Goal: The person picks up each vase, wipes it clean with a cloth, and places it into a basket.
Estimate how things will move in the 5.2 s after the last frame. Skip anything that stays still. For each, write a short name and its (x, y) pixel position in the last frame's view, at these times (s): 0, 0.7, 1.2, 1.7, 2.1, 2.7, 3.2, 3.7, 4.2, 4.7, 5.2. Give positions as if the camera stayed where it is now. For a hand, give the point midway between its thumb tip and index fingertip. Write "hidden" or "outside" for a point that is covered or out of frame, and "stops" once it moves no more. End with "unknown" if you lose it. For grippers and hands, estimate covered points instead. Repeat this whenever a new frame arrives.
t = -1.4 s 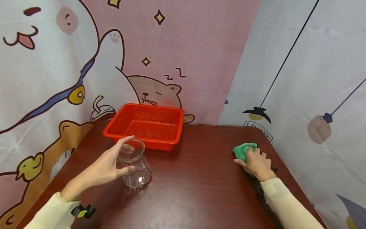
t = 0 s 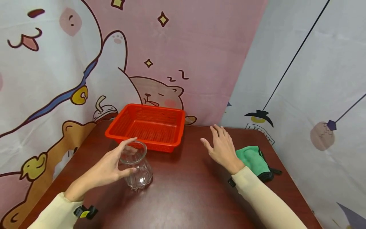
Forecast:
clear glass vase: (137, 166) (137, 166) (137, 166) (137, 166) (137, 166) (137, 166) (137, 165) (138, 162) (136, 145) (140, 128) (147, 116)
left hand: (141, 156) (141, 156) (140, 155) (139, 155) (138, 154) (143, 165) (144, 167) (144, 164) (140, 149) (144, 133) (147, 120)
right hand: (211, 133) (184, 128) (174, 130) (175, 131) unknown

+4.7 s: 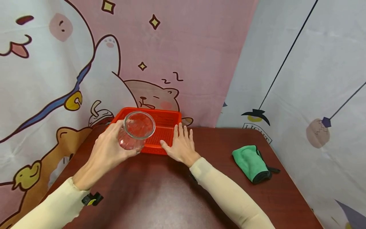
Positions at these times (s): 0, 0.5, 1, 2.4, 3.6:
clear glass vase: (135, 132) (141, 119) (146, 116) (147, 124) (148, 132)
left hand: (139, 137) (141, 123) (145, 118) (149, 124) (149, 130)

